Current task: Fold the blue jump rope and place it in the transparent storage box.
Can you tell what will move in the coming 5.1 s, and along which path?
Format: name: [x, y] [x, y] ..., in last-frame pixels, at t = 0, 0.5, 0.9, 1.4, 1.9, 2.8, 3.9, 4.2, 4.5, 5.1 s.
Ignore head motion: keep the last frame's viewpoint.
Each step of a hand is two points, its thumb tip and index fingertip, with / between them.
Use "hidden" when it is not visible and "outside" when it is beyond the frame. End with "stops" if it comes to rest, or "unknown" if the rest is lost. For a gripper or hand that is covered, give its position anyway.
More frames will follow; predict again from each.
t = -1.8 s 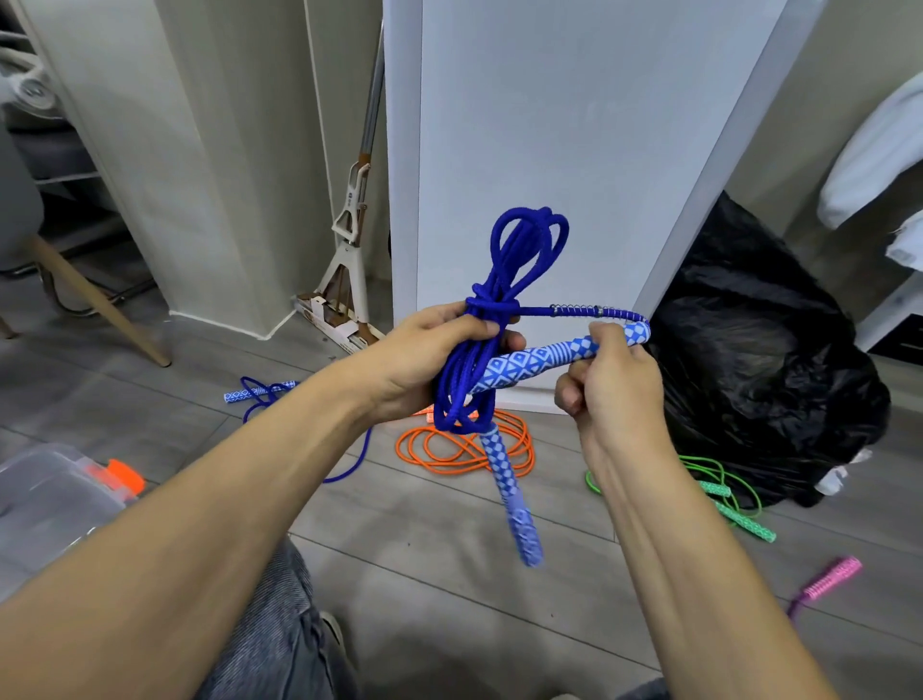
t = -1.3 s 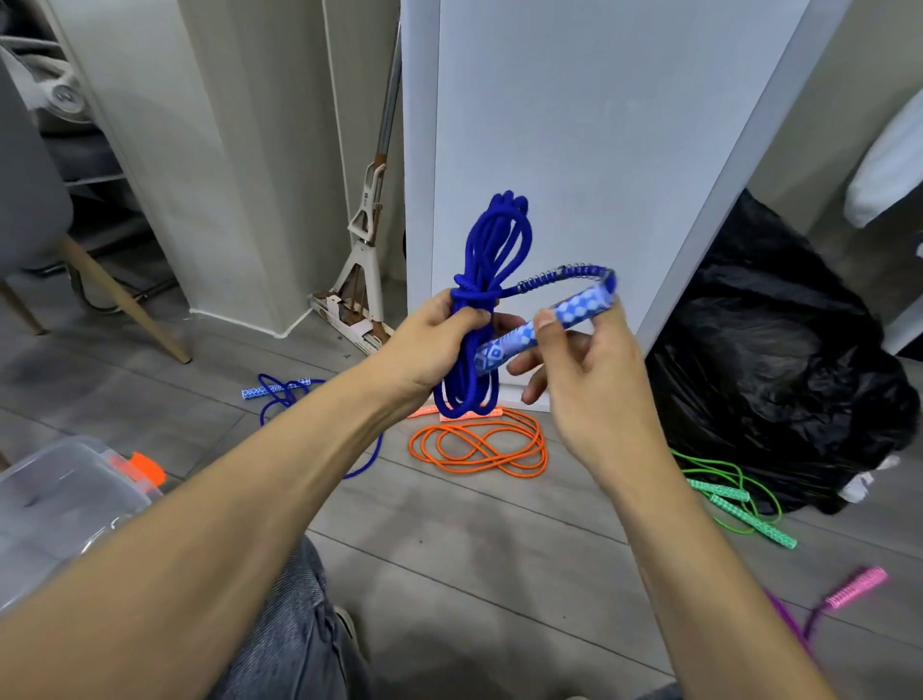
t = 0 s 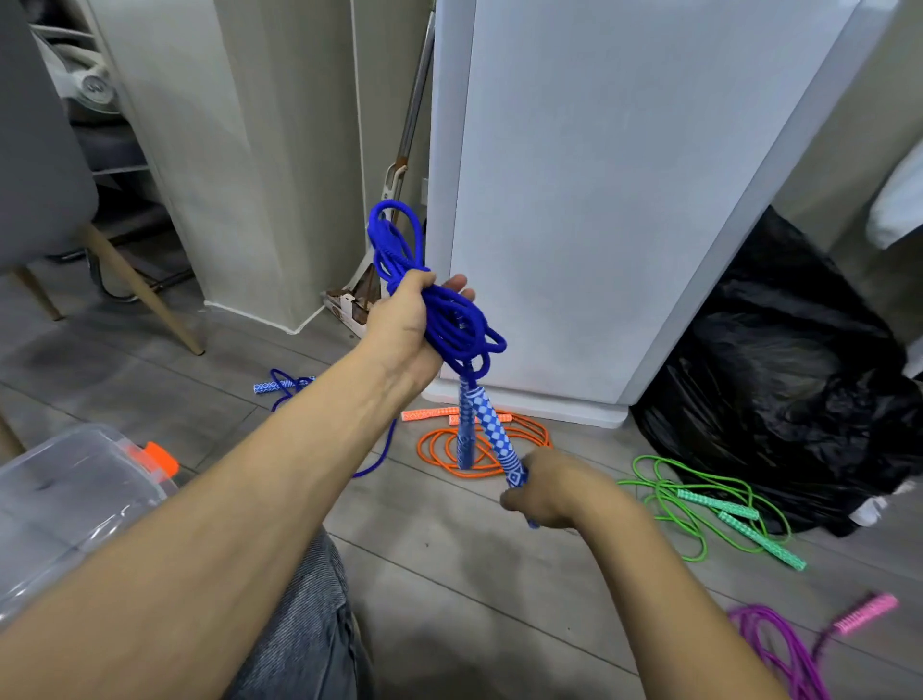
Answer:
blue jump rope: [437, 306] [433, 334] [412, 360] [432, 372] [531, 363] [337, 393] outside outside outside outside
left hand: [442, 278]/[451, 280] [434, 293]/[429, 309] [403, 321]/[395, 327] [440, 338]/[440, 333] [537, 388]/[537, 344] [300, 416]/[316, 349] outside outside [18, 656]/[5, 613] [22, 680]/outside
right hand: [487, 498]/[505, 462] [473, 430]/[483, 438] [486, 455]/[502, 461] [571, 460]/[573, 441] [575, 418]/[571, 375] [345, 445]/[328, 355] [95, 533]/[92, 510] [96, 543]/[104, 522] [99, 547]/[110, 528] [97, 545]/[109, 529]

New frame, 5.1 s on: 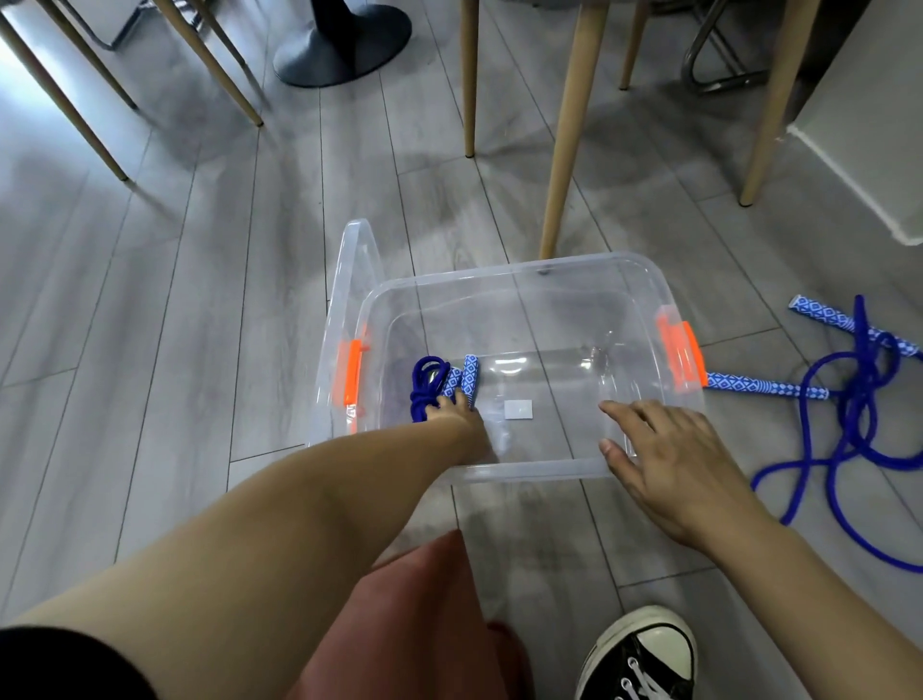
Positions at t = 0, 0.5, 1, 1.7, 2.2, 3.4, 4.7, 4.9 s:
blue jump rope: [858, 411] [858, 411] [858, 411] [858, 411] [859, 486] hidden hidden hidden
left hand: [475, 448]/[463, 409] [572, 386]/[568, 363] [854, 461]/[843, 430] [761, 419]/[777, 375] [778, 531]/[758, 502] unknown
right hand: [610, 439]/[610, 408] [675, 425]/[677, 385] [878, 484]/[896, 441] [874, 577]/[895, 526] outside unknown

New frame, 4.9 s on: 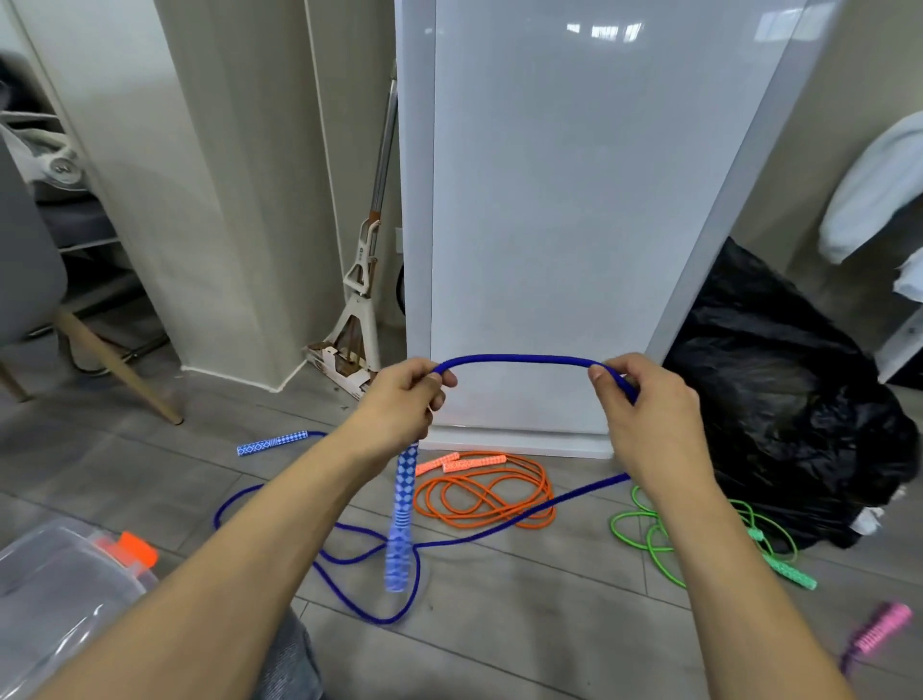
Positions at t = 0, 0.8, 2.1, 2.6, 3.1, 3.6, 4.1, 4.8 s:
blue jump rope: [454, 362] [476, 398] [428, 369] [498, 411] [477, 398] [399, 364] [453, 400] [466, 391]
left hand: [431, 376]/[454, 386] [473, 397]/[495, 398] [429, 366]/[442, 377] [493, 402]/[512, 416] [490, 393]/[494, 412] [394, 353]/[410, 368] [461, 386]/[476, 390] [463, 386]/[478, 396]
right hand: [599, 371]/[593, 381] [495, 407]/[483, 402] [528, 400]/[522, 424] [537, 376]/[522, 395] [539, 372]/[545, 387] [572, 444]/[578, 476] [539, 384]/[523, 403] [480, 420]/[471, 424]

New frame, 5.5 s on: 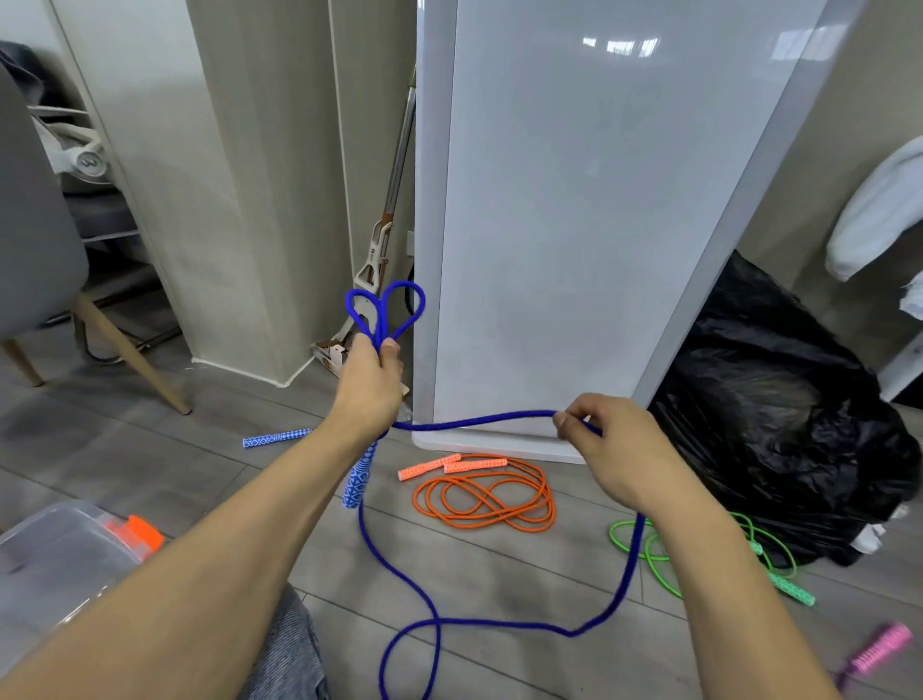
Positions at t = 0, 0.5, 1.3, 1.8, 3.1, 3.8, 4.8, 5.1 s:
blue jump rope: [382, 335] [488, 387] [511, 405] [443, 366] [435, 380] [405, 346] [483, 397] [432, 364]
left hand: [388, 337]/[393, 358] [491, 388]/[498, 400] [514, 412]/[513, 441] [452, 363]/[456, 384] [435, 371]/[448, 373] [416, 345]/[424, 361] [508, 401]/[503, 424] [448, 355]/[451, 376]
right hand: [555, 411]/[563, 436] [534, 384]/[530, 403] [547, 382]/[549, 398] [568, 390]/[564, 404] [481, 426]/[484, 441] [534, 409]/[534, 431] [521, 393]/[529, 409] [546, 405]/[542, 423]

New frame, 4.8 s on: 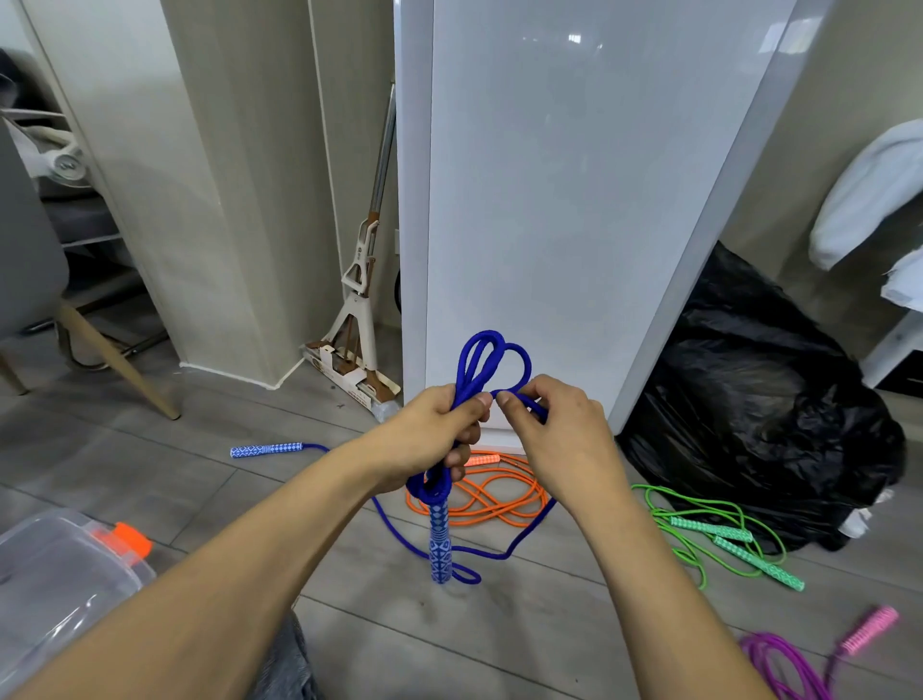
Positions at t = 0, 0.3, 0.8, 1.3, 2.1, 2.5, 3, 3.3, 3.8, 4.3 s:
blue jump rope: [466, 393] [414, 361] [402, 376] [457, 392] [403, 372] [361, 334] [462, 383] [470, 404] [378, 352] [417, 368]
left hand: [490, 396]/[486, 419] [431, 352]/[434, 373] [408, 356]/[417, 362] [465, 383]/[476, 390] [410, 356]/[416, 363] [380, 335]/[385, 347] [475, 382]/[477, 393] [482, 416]/[481, 428] [388, 354]/[394, 362] [431, 370]/[434, 370]
right hand: [503, 388]/[513, 403] [530, 399]/[526, 418] [555, 366]/[543, 394] [477, 404]/[476, 430] [463, 444]/[466, 477] [522, 430]/[534, 452] [488, 396]/[490, 412] [493, 403]/[503, 410] [522, 412]/[529, 426] [551, 380]/[543, 412]

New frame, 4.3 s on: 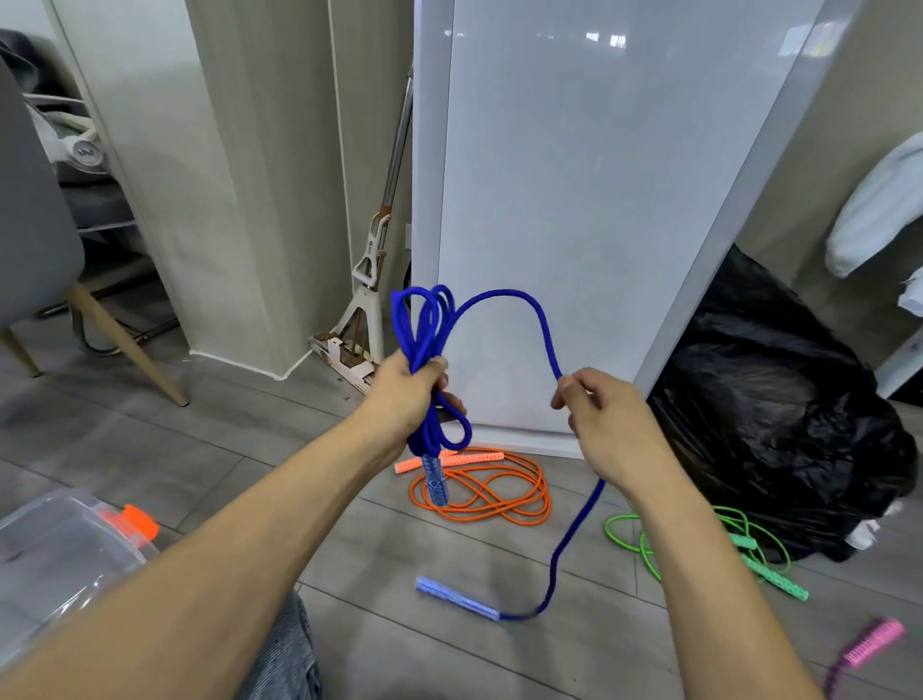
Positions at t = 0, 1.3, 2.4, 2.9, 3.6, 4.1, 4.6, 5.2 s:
blue jump rope: [427, 361] [440, 377] [484, 360] [479, 404] [569, 444] [501, 368] [507, 470] [468, 362]
left hand: [441, 364]/[444, 364] [446, 386]/[449, 405] [496, 377]/[484, 365] [472, 403]/[471, 386] [537, 451]/[552, 446] [484, 380]/[486, 371] [483, 465]/[505, 460] [461, 377]/[448, 369]
right hand: [561, 378]/[552, 409] [538, 396]/[538, 408] [534, 413]/[513, 424] [512, 420]/[510, 429] [588, 401]/[589, 404] [519, 417]/[490, 416] [517, 427]/[532, 430] [523, 439]/[501, 460]

